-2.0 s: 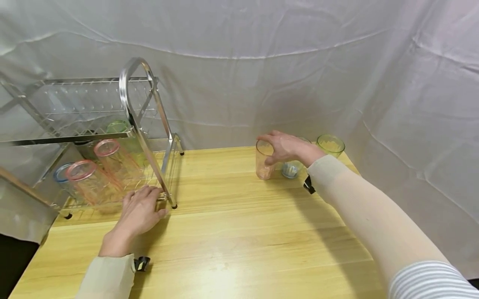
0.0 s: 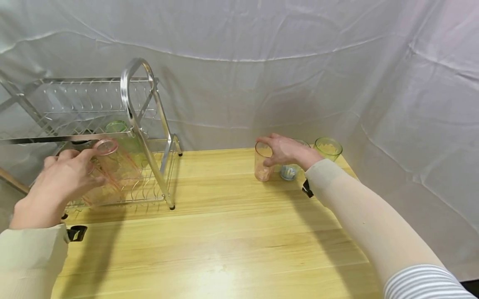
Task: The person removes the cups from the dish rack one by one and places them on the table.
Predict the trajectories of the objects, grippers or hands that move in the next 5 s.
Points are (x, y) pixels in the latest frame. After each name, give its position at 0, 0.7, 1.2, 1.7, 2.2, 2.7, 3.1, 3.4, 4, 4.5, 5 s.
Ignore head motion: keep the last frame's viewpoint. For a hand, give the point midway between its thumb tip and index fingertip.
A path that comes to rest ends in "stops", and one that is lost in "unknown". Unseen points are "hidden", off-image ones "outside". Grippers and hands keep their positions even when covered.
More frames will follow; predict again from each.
pink transparent cup: (94, 184) (96, 184) (95, 184) (97, 182) (119, 201) (154, 208) (186, 202) (203, 190) (213, 182) (218, 183) (221, 183)
left hand: (103, 162) (100, 173) (96, 171) (96, 176) (116, 193) (157, 202) (182, 197) (195, 185) (205, 180) (208, 181) (212, 184)
right hand: (261, 153) (261, 153) (261, 152) (261, 153) (261, 149) (259, 146) (258, 152) (255, 160) (250, 167) (241, 175) (243, 177)

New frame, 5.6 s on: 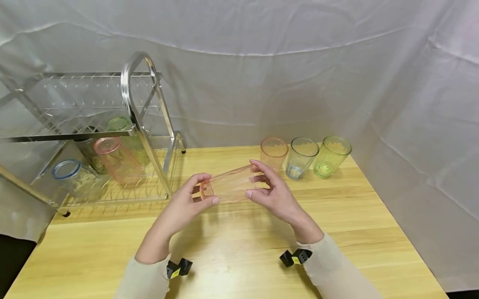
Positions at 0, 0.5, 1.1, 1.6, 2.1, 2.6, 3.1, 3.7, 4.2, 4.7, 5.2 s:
pink transparent cup: (228, 185) (237, 170) (244, 152) (245, 154) (242, 158) stops
left hand: (216, 187) (174, 204) (154, 194) (160, 194) (163, 197) (164, 197) (163, 197) (163, 197) (152, 188) (116, 148) (123, 153)
right hand: (249, 177) (255, 162) (246, 141) (242, 145) (237, 148) (239, 150) stops

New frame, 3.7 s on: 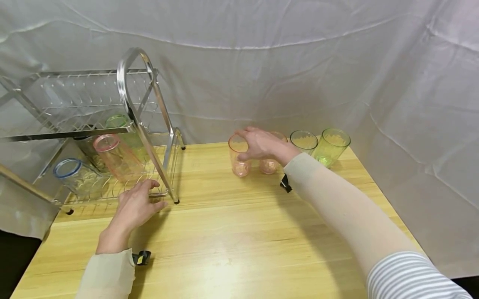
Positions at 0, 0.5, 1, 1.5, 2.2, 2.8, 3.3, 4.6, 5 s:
pink transparent cup: (118, 158) (118, 158) (118, 158) (123, 163) (118, 170) (114, 169) (117, 184) (209, 190) (226, 187)
left hand: (164, 193) (152, 185) (115, 146) (123, 151) (113, 159) (106, 164) (106, 180) (195, 185) (211, 184)
right hand: (237, 146) (237, 146) (237, 146) (237, 147) (237, 146) (238, 144) (239, 140) (243, 171) (245, 178)

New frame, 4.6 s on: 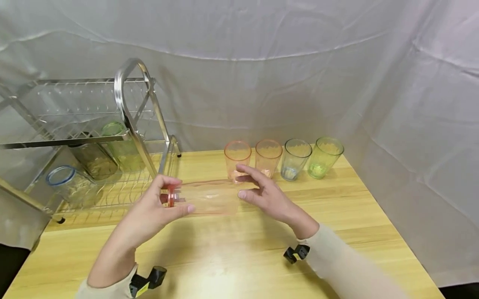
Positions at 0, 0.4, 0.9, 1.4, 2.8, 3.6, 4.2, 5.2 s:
pink transparent cup: (204, 197) (220, 194) (224, 195) (229, 197) (319, 186) (340, 188) stops
left hand: (190, 192) (206, 191) (213, 195) (211, 198) (162, 195) (166, 201) stops
right hand: (238, 178) (240, 185) (245, 187) (246, 190) (319, 174) (343, 173) stops

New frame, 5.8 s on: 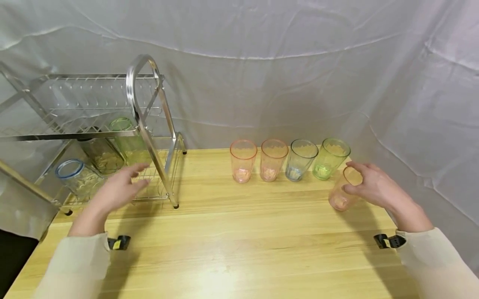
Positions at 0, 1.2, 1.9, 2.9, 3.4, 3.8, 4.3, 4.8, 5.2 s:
green transparent cup: (132, 143) (133, 144) (138, 156) (131, 169) (127, 176) (125, 185) (148, 206) (192, 201) (213, 197)
left hand: (152, 169) (137, 138) (144, 144) (126, 156) (120, 162) (117, 169) (147, 191) (184, 194) (202, 196)
right hand: (346, 175) (347, 176) (346, 175) (346, 175) (346, 172) (346, 166) (335, 171) (313, 174) (280, 183)

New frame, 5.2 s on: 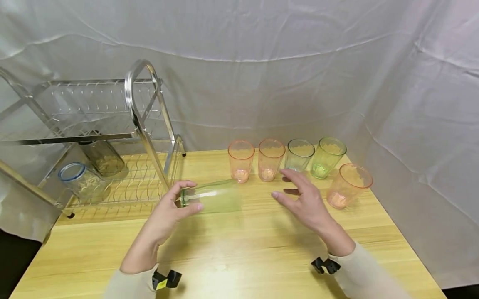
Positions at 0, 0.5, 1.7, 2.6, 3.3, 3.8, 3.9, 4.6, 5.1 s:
green transparent cup: (211, 197) (233, 202) (243, 197) (303, 182) (309, 187) stops
left hand: (201, 196) (222, 199) (217, 196) (152, 191) (154, 195) stops
right hand: (277, 182) (254, 194) (260, 190) (302, 171) (306, 175) stops

